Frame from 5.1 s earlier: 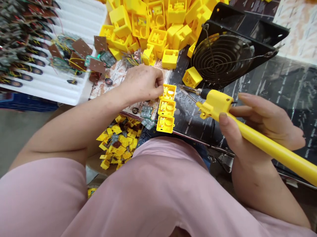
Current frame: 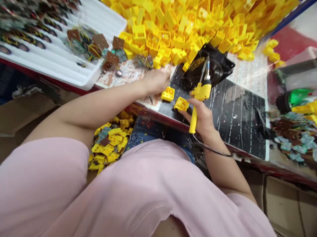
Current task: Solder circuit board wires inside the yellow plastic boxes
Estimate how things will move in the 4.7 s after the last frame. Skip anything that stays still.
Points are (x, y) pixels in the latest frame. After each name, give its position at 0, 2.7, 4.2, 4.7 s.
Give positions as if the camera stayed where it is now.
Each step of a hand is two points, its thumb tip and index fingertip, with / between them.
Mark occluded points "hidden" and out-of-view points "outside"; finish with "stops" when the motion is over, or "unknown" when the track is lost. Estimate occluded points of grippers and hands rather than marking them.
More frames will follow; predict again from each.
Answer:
yellow soldering gun: (201, 95) (249, 118) (228, 99) (231, 102)
right hand: (181, 110)/(185, 101) (224, 119)/(231, 114) (210, 115)/(217, 109) (212, 116)/(220, 112)

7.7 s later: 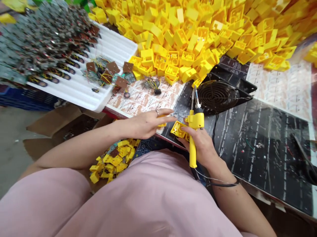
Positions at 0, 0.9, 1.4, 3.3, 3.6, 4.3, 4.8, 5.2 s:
yellow soldering gun: (195, 124) (206, 123) (210, 121) (238, 137) (220, 143) (194, 143) (206, 141) (209, 137)
yellow plastic box: (161, 123) (179, 127) stops
yellow plastic box: (179, 130) (191, 132) (193, 131) (190, 134) stops
wired circuit board assembly: (150, 84) (150, 84) (149, 82) (149, 120) hidden hidden hidden (147, 112)
left hand: (158, 123)/(175, 118) (158, 67)/(159, 69) (152, 72)/(155, 74) (156, 115)/(156, 117) (156, 116)/(158, 118) (159, 116)/(158, 118) (159, 116)/(157, 118) (155, 97)/(153, 93)
right hand: (180, 136)/(180, 127) (184, 134)/(189, 124) (182, 135)/(191, 121) (262, 150)/(248, 123) (215, 142)/(218, 127) (187, 145)/(192, 148) (198, 143)/(203, 145) (201, 140)/(214, 129)

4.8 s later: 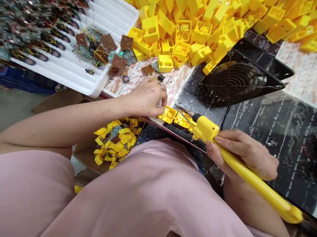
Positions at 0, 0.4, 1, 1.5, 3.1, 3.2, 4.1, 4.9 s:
yellow soldering gun: (214, 138) (218, 134) (209, 138) hidden (226, 132) (221, 134) hidden (199, 108)
yellow plastic box: (183, 120) (183, 120) (183, 120) (183, 120) (183, 120) (183, 120) (183, 120) (177, 116)
yellow plastic box: (195, 129) (195, 129) (195, 129) (195, 129) (195, 129) (195, 129) (195, 129) (187, 124)
wired circuit board assembly: hidden (148, 100) (149, 116) (151, 118) (150, 119) (150, 120) (150, 117) hidden
wired circuit board assembly: (154, 74) (154, 74) (154, 74) (154, 74) (154, 74) (154, 74) hidden (149, 88)
left hand: (161, 106)/(159, 107) (158, 82)/(156, 78) (153, 107)/(150, 110) (153, 112)/(154, 114) (156, 109)/(154, 112) (155, 109)/(153, 112) (160, 107)/(162, 106) (144, 80)/(142, 81)
right hand: (204, 139)/(211, 143) (208, 135)/(227, 125) (202, 136)/(212, 127) unknown

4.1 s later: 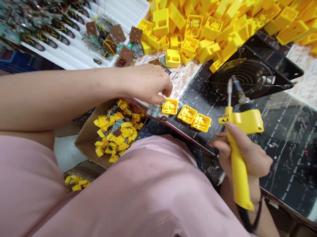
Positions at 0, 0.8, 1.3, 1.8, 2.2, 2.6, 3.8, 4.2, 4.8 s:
yellow soldering gun: hidden (205, 103) (231, 118) (260, 136) (247, 132) (226, 137) (230, 134) (219, 139) (214, 141)
yellow plastic box: (187, 115) (180, 111) stops
yellow plastic box: (202, 122) (191, 119) (193, 118) stops
wired circuit board assembly: hidden (155, 82) (162, 86) (163, 86) (163, 85) (165, 87) hidden (164, 88) hidden
left hand: (165, 101)/(167, 100) (150, 74)/(148, 75) (168, 97)/(166, 101) (165, 99)/(164, 101) (166, 97)/(164, 100) (172, 103)/(170, 107) (173, 101)/(169, 105) (171, 107)/(167, 112) (172, 107)/(165, 110)

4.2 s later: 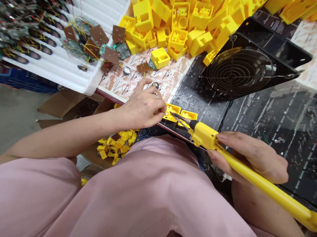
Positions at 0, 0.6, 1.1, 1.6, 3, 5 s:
yellow soldering gun: (214, 144) (209, 145) (230, 124) (237, 96) (226, 134) (212, 139)
yellow plastic box: (188, 118) (188, 118) (188, 118) (198, 109) (166, 124) (166, 124)
wired circuit board assembly: (156, 89) hidden hidden (153, 100) (159, 111) hidden
left hand: (163, 109)/(161, 114) (165, 108)/(159, 112) (165, 109)/(159, 111) (142, 71)/(147, 75) (165, 98)/(165, 100) (166, 105)/(161, 107)
right hand: (209, 147)/(215, 137) (205, 151)/(211, 154) (210, 140)/(210, 125) (197, 120)/(200, 106) (213, 132)/(238, 118) (203, 142)/(209, 144)

